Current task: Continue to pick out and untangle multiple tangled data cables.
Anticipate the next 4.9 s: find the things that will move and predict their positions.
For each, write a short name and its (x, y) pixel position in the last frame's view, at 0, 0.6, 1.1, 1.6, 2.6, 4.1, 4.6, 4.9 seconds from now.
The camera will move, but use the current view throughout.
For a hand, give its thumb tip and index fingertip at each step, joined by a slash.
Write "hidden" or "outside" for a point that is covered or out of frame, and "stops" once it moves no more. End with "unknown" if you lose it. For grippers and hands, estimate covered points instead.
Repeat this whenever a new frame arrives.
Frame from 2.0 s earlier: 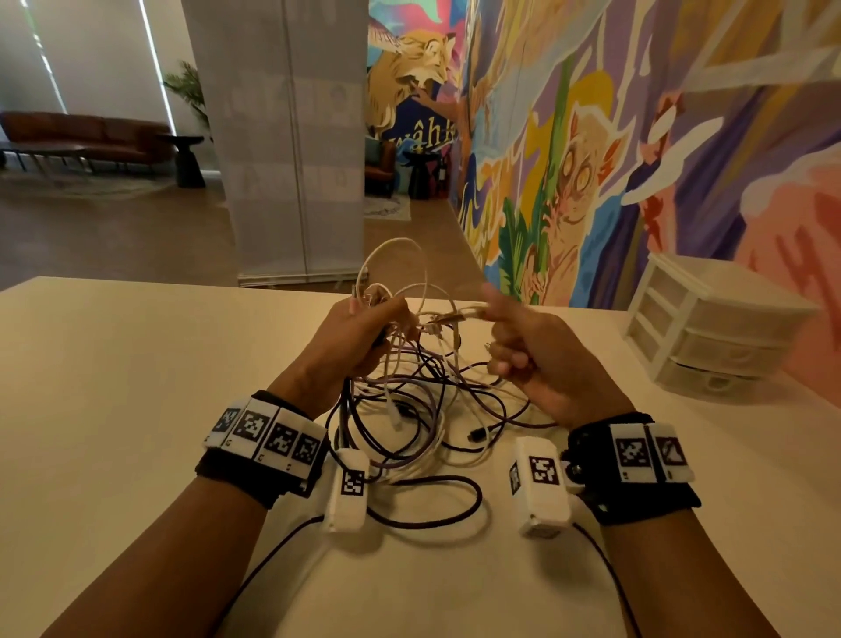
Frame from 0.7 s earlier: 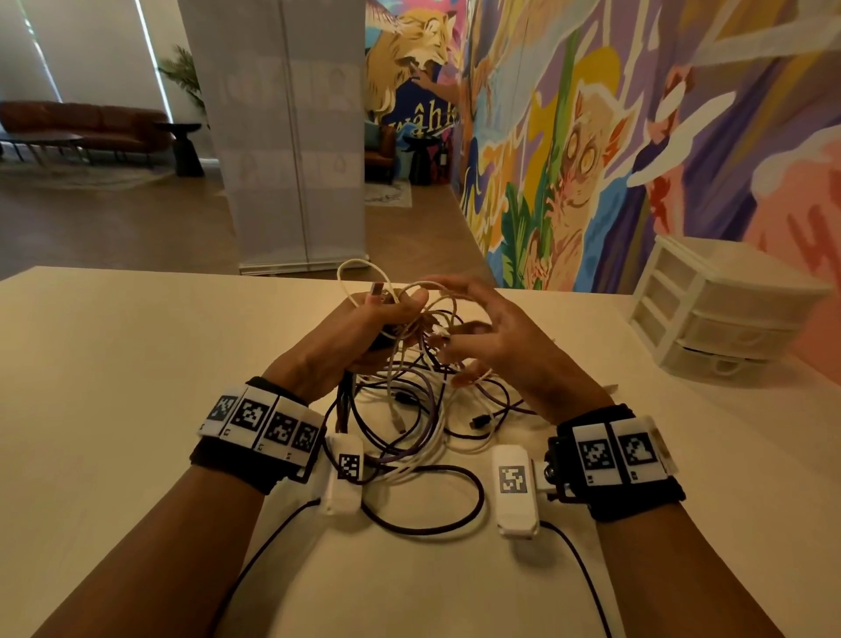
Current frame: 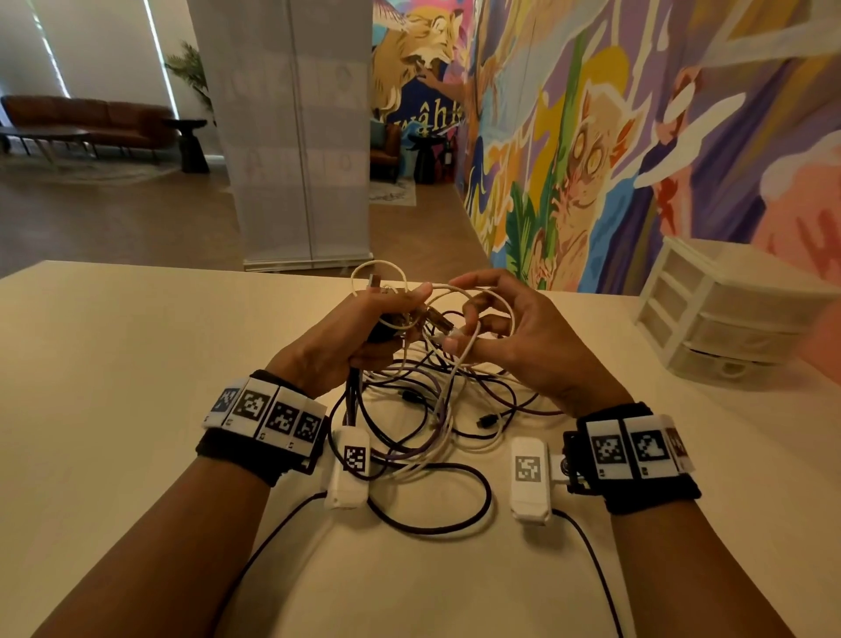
bunch of black and white data cables: (420, 392) (422, 387) (420, 384) (422, 380) (407, 377) (379, 352) (406, 350) (404, 344)
left hand: (422, 287)/(427, 318) (428, 286)/(430, 325) (438, 285)/(430, 302) (406, 261)/(408, 283) (370, 233)/(381, 278) (365, 155)/(366, 236) (355, 179)/(351, 212) (200, 60)/(239, 152)
right hand: (447, 345)/(455, 287) (455, 299)/(485, 302) (459, 298)/(492, 345) (512, 258)/(523, 257) (449, 330)/(468, 363) (423, 298)/(418, 273) (626, 24)/(585, 42) (657, 104)/(660, 82)

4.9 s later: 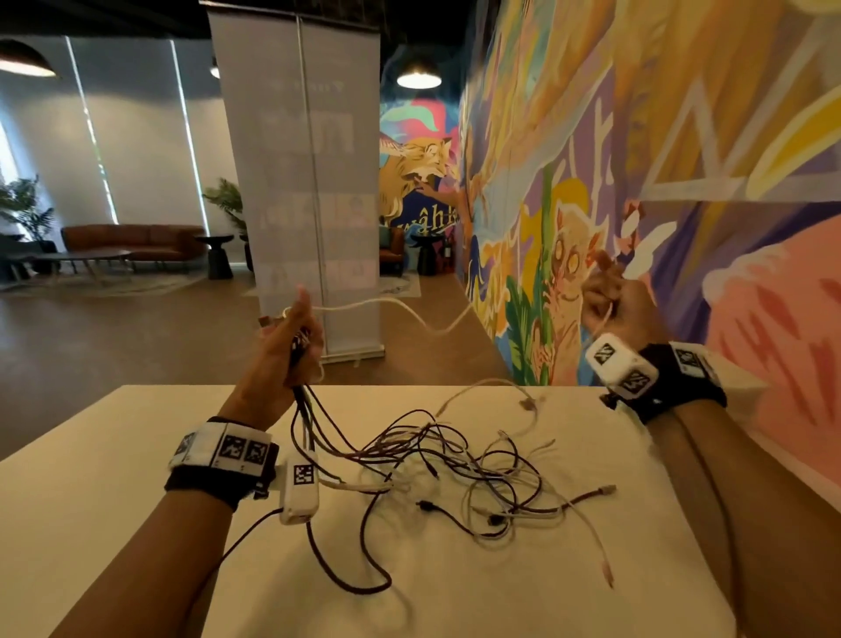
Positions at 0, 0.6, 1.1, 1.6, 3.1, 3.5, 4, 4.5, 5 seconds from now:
bunch of black and white data cables: (427, 454) (404, 457) (396, 468) (419, 446) (420, 475) (447, 469) (466, 466) (451, 472) (433, 469)
left hand: (305, 296)/(318, 335) (401, 289)/(401, 351) (337, 251)/(343, 305) (388, 262)/(392, 278) (164, 261)/(164, 275) (429, 335)/(421, 330) (455, 350)/(456, 352) (415, 343)/(412, 357) (422, 330)/(420, 353)
right hand: (587, 272)/(586, 259) (395, 386)/(378, 345) (448, 413)/(435, 389) (397, 360)/(372, 389) (511, 308)/(535, 309) (465, 299)/(458, 284) (466, 304)/(460, 295) (525, 363)/(543, 384) (434, 365)/(440, 369)

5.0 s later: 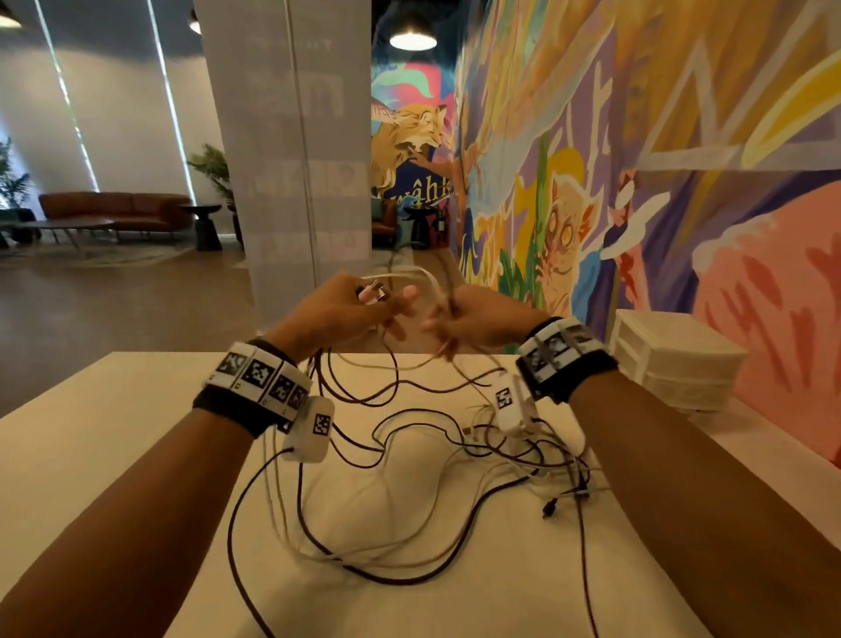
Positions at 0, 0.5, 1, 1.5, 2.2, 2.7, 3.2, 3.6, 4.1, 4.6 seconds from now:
bunch of black and white data cables: (420, 428) (396, 423) (419, 386) (407, 253) (416, 360) (375, 269) (343, 243) (356, 305) (457, 430) (453, 431)
left hand: (411, 292)/(409, 315) (395, 214)/(393, 236) (262, 157)/(258, 178) (163, 192)/(163, 211) (415, 273)/(411, 274) (278, 186)/(280, 177) (243, 192)/(243, 183) (299, 246)/(299, 258) (474, 359)/(469, 381) (449, 368)/(447, 369)
right hand: (423, 328)/(429, 332) (349, 366)/(349, 291) (373, 342)/(402, 353) (510, 242)/(525, 268) (443, 302)/(457, 303) (459, 354)/(460, 370) (514, 242)/(507, 268) (497, 251)/(493, 276) (482, 255)/(476, 276) (521, 238)/(512, 260)

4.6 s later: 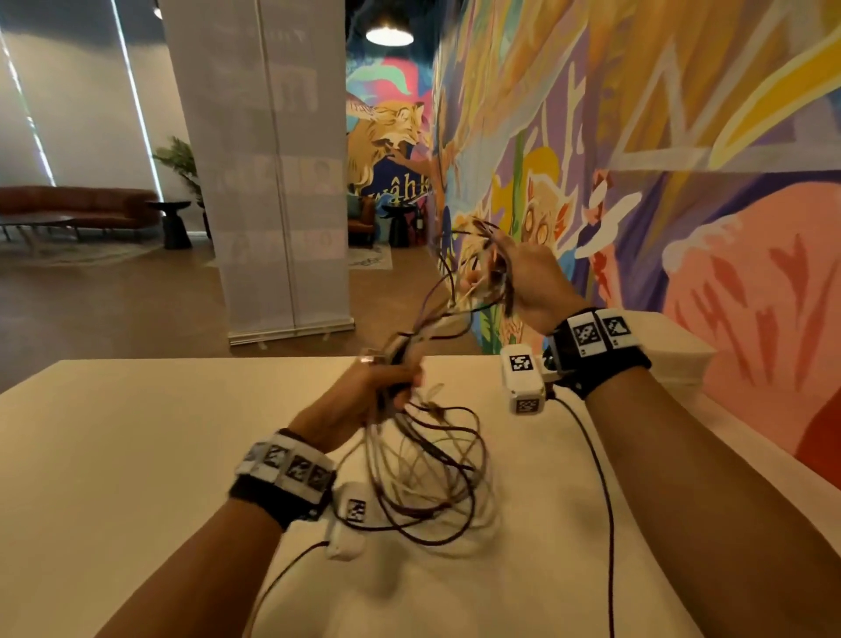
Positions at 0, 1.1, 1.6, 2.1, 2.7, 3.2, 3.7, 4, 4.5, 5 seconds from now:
bunch of black and white data cables: (427, 441) (346, 446) (335, 442) (333, 442) (347, 436) (405, 421) (434, 416) (379, 448) (443, 417) (447, 426)
left hand: (422, 374)/(420, 375) (359, 370)/(370, 381) (342, 361)/(356, 375) (328, 358)/(344, 371) (325, 382)/(329, 388) (429, 348)/(420, 357) (309, 267)/(329, 305) (317, 316)/(358, 351) (328, 378)/(338, 388) (328, 390)/(339, 399)
right hand: (496, 238)/(487, 261) (397, 449)/(427, 443) (373, 472)/(388, 471) (391, 475)/(384, 458) (528, 187)/(519, 198) (425, 263)/(413, 277) (508, 333)/(514, 337) (369, 332)/(350, 349) (361, 404)/(350, 416) (365, 403)/(352, 413)

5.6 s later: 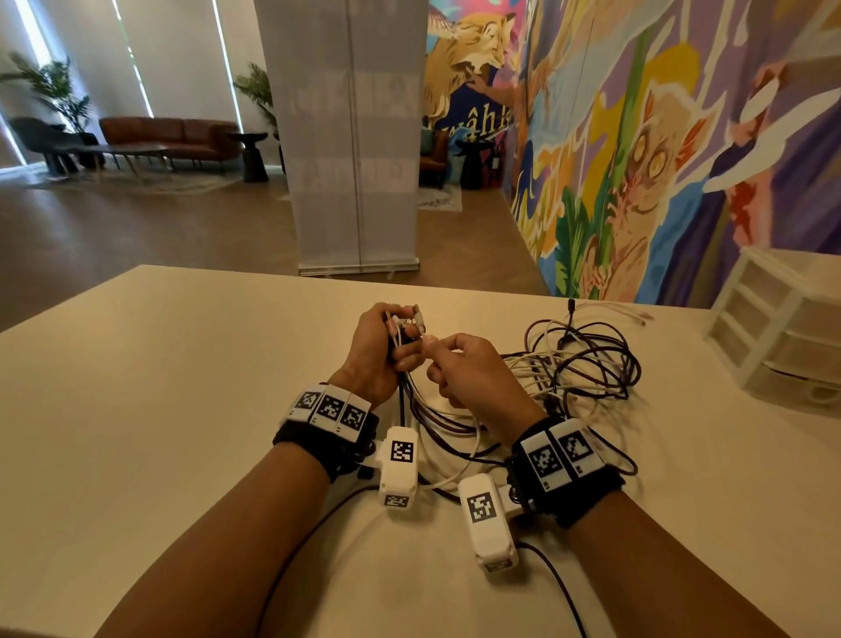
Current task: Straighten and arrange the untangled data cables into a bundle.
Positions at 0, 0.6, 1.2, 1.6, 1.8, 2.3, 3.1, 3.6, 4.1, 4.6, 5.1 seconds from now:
bunch of black and white data cables: (539, 368) (461, 384) (457, 383) (471, 399) (475, 398) (475, 391) (470, 389) (465, 396) (479, 377) (454, 373) (507, 319)
left hand: (400, 309)/(415, 319) (317, 264)/(339, 297) (257, 256)/(306, 261) (482, 319)/(484, 314) (463, 301)/(466, 322) (379, 253)/(388, 273) (341, 251)/(352, 282) (464, 292)/(464, 321) (417, 268)/(425, 299) (434, 139)/(424, 207) outside/(436, 51)
right hand: (431, 331)/(426, 352) (499, 284)/(507, 303) (514, 319)/(520, 319) (511, 304)/(499, 298) (520, 289)/(517, 284) (561, 279)/(549, 283) (614, 260)/(601, 247) (490, 280)/(479, 277) (602, 320)/(610, 290) (468, 325)/(465, 309) (406, 227)/(390, 247)

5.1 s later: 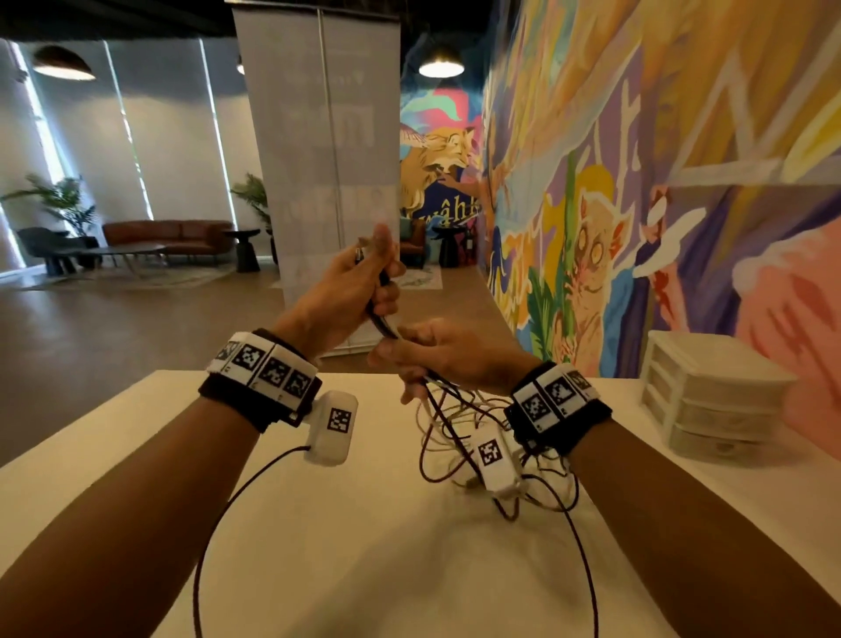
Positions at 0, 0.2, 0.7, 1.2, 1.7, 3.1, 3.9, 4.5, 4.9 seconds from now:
bunch of black and white data cables: (453, 414) (424, 338) (433, 315) (399, 404) (438, 413) (453, 419) (446, 421) (449, 440) (449, 415)
left hand: (386, 226)/(396, 256) (258, 195)/(279, 223) (213, 253)/(228, 292) (279, 278)/(300, 317) (388, 293)/(404, 315) (400, 386)/(417, 416) (405, 391)/(417, 421) (416, 402)/(423, 423) (402, 372)/(425, 415)
right hand: (384, 357)/(374, 369) (425, 361)/(435, 378) (530, 282)/(539, 293) (513, 366)/(515, 359) (392, 394)/(389, 404) (429, 414)/(430, 426) (433, 401)/(419, 450) (432, 424)/(421, 460) (429, 415)/(432, 454)

